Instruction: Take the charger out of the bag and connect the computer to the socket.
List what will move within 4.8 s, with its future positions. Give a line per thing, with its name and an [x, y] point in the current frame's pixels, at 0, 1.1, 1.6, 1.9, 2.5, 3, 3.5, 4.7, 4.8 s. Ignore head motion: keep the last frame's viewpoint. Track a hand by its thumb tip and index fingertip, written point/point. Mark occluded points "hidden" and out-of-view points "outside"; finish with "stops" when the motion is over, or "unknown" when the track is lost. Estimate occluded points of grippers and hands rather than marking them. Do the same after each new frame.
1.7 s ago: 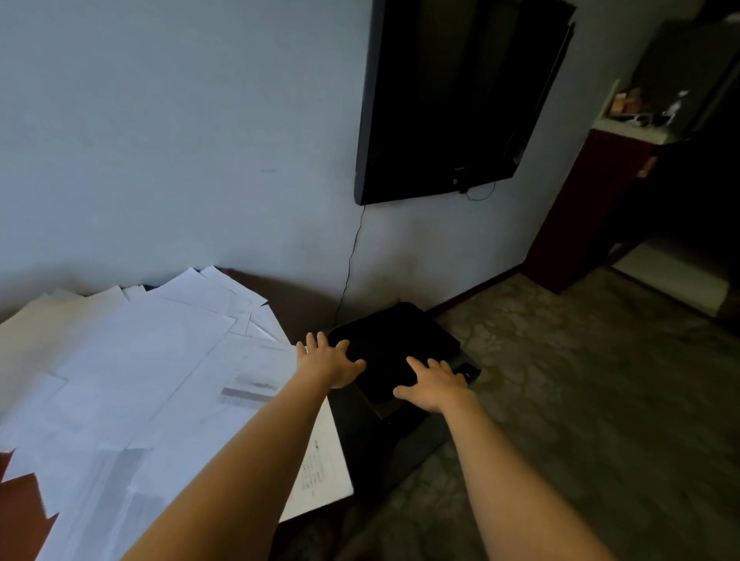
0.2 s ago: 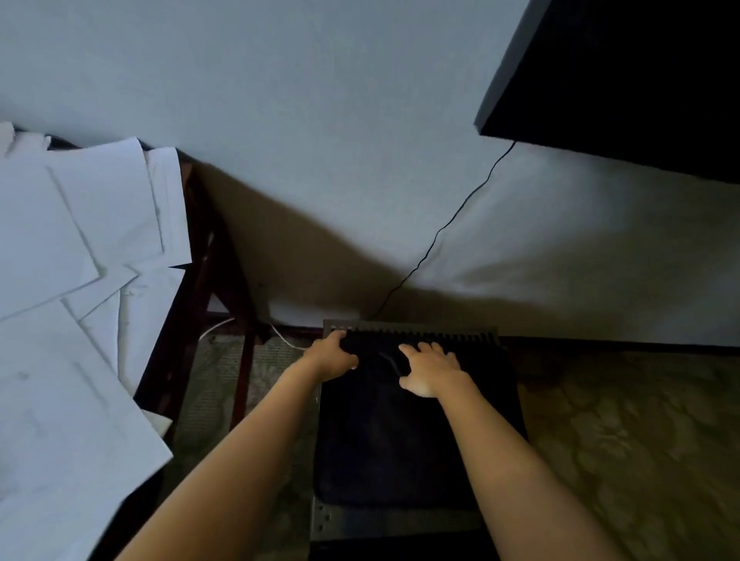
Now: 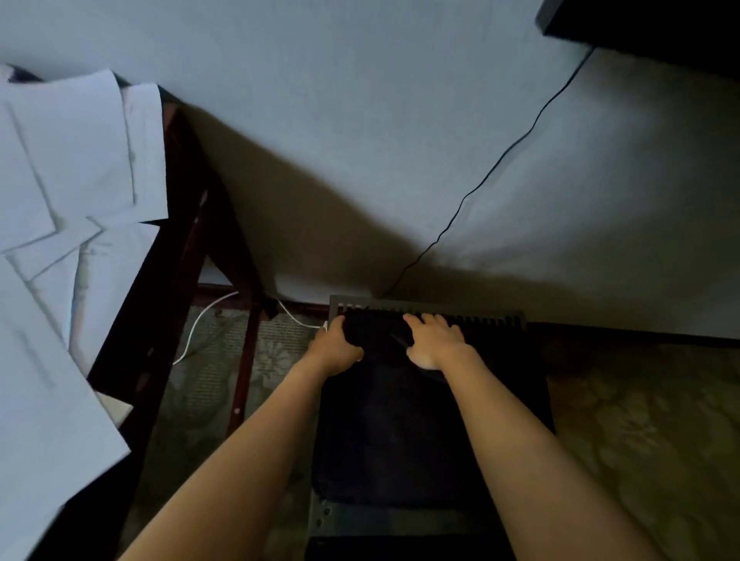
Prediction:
dark laptop bag: [425, 412] [460, 448] [520, 475] [525, 499] [536, 516] [563, 524] [573, 536] outside outside
left hand: [361, 354]/[339, 316] [391, 384]/[401, 327] [411, 395]/[418, 373] [384, 472]/[396, 454] [391, 462]/[402, 430] [383, 457]/[390, 415] [404, 421]/[425, 400] [464, 337]/[418, 271] [480, 307]/[422, 256]
right hand: [409, 346]/[406, 310] [458, 381]/[433, 351] [505, 459]/[509, 451] [478, 388]/[471, 362] [460, 444]/[456, 408] [469, 408]/[467, 405] [493, 357]/[494, 366] [556, 99]/[532, 117] [583, 48]/[551, 75]

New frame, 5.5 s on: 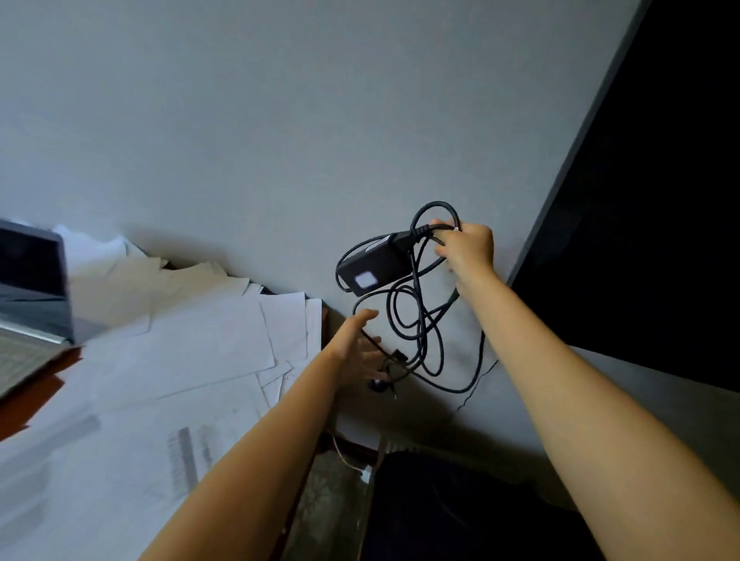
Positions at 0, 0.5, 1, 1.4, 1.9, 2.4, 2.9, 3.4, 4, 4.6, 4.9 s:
black laptop charger with cable: [391, 278] [252, 210] [16, 262] outside outside [65, 301] [63, 330] outside outside outside outside
left hand: [380, 318]/[379, 329] [283, 280]/[306, 298] [129, 314]/[120, 328] [42, 346]/[9, 366] [88, 306]/[85, 323] [129, 319]/[122, 331] [101, 367]/[85, 376] [39, 400]/[60, 405] [18, 388]/outside [4, 405]/[0, 411] [14, 371]/[26, 365]
right hand: [432, 227]/[426, 227] [336, 178]/[344, 183] [235, 260]/[224, 252] [185, 323]/[182, 323] [192, 322]/[188, 316] [206, 358]/[208, 357] [186, 393]/[191, 411] [108, 376]/[123, 363] [58, 297]/[66, 293] [69, 328]/[55, 333] [59, 352]/[37, 352]

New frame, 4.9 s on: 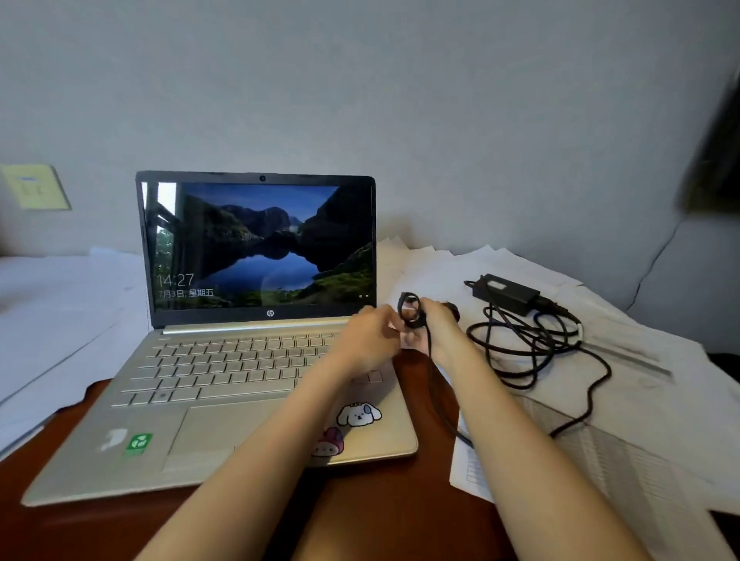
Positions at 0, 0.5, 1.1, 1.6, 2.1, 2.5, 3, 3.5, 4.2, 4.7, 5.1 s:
black laptop charger with cable: [511, 310] [510, 312] [511, 314] [512, 316] [514, 316] [515, 317] [510, 315] [514, 310] [517, 315] [514, 298] [521, 285]
left hand: [398, 337]/[405, 327] [389, 313]/[402, 306] [379, 331]/[370, 321] [371, 327]/[368, 325] [369, 325]/[374, 319] [369, 323]/[374, 317] [367, 323]/[371, 320] [407, 349]/[424, 340] [506, 434]/[479, 424] [519, 323]/[497, 347] [525, 341]/[525, 355]
right hand: [412, 311]/[406, 311] [405, 319]/[389, 312] [400, 322]/[391, 330] [394, 318]/[388, 328] [397, 315]/[392, 323] [397, 325]/[391, 332] [395, 335]/[388, 341] [431, 337]/[427, 311] [521, 372]/[523, 347] [516, 309]/[527, 307] [553, 242]/[541, 250]

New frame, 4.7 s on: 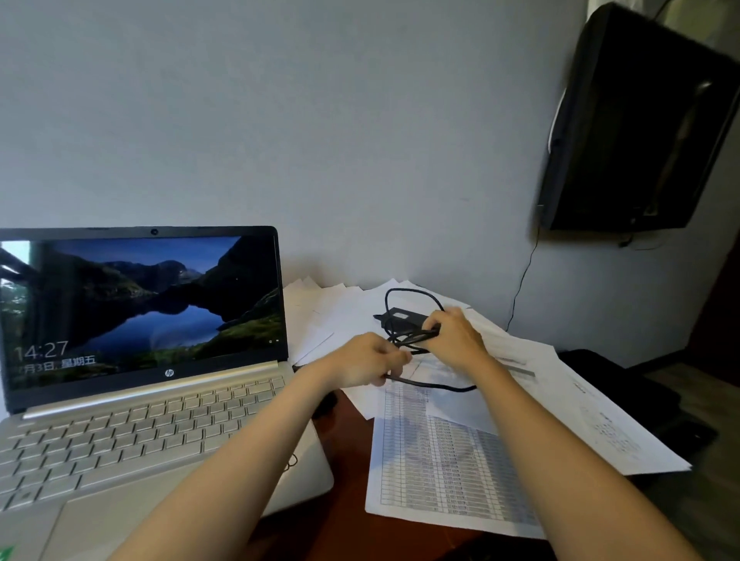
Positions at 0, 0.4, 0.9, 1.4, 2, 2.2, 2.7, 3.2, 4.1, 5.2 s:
black laptop charger with cable: [409, 327] [415, 316] [405, 297] [382, 286] [352, 293] [350, 290] [332, 233] [254, 188] [260, 178] [271, 200]
left hand: [412, 350]/[395, 375] [420, 365]/[422, 377] [401, 219]/[410, 245] [375, 214]/[380, 224] [347, 207]/[347, 215] [348, 206]/[345, 216] [300, 129]/[303, 142] [174, 93]/[180, 109] [248, 208]/[255, 171] [228, 197]/[239, 176]
right hand: [412, 338]/[421, 334] [434, 277]/[426, 285] [405, 240]/[394, 238] [380, 247]/[363, 210] [371, 329]/[353, 301] [376, 332]/[364, 313] [342, 262]/[357, 250] [276, 203]/[284, 195] [243, 188]/[263, 180] [311, 299]/[315, 312]

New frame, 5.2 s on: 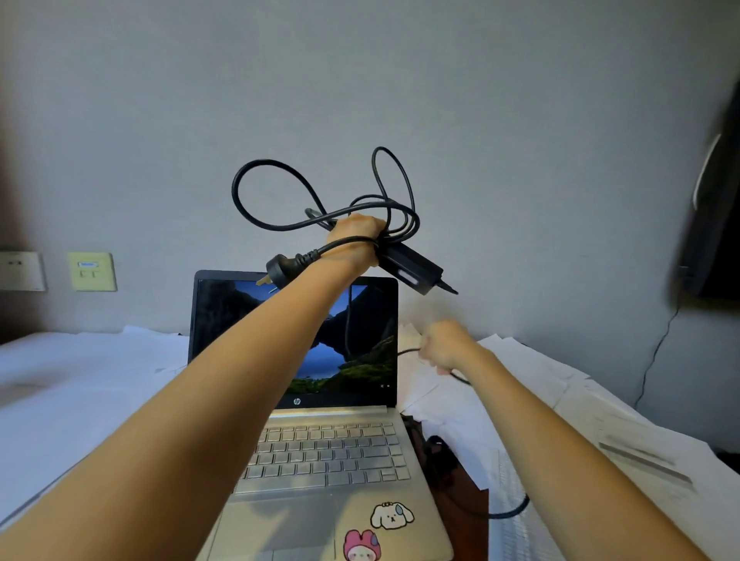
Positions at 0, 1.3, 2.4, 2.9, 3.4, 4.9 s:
black laptop charger with cable: [399, 257] [288, 202] [126, 243] [73, 266] [32, 313] [2, 299]
left hand: [369, 255]/[378, 237] [273, 197]/[269, 190] [116, 248]/[112, 245] [69, 247]/[72, 245] [29, 278]/[27, 283] outside
right hand: [427, 351]/[431, 365] [338, 216]/[338, 223] [144, 253]/[168, 248] [97, 270]/[103, 267] [64, 317]/[50, 319] outside

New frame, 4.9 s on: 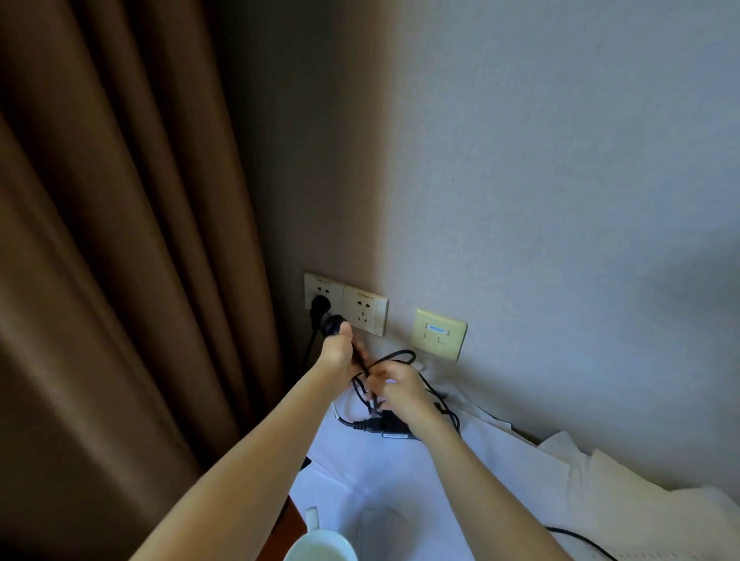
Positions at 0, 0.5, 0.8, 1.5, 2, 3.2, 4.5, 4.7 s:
left hand: [347, 320]/[360, 337] [355, 347]/[372, 341] [349, 338]/[361, 348] [349, 324]/[355, 343] [356, 324]/[362, 341] [354, 335]/[341, 333] outside/[388, 512] outside/[363, 560]
right hand: [368, 380]/[363, 381] [358, 348]/[354, 331] [355, 343]/[349, 332] [392, 376]/[389, 371] [371, 353]/[371, 375] [386, 344]/[382, 357] outside/[411, 519] outside/[402, 559]

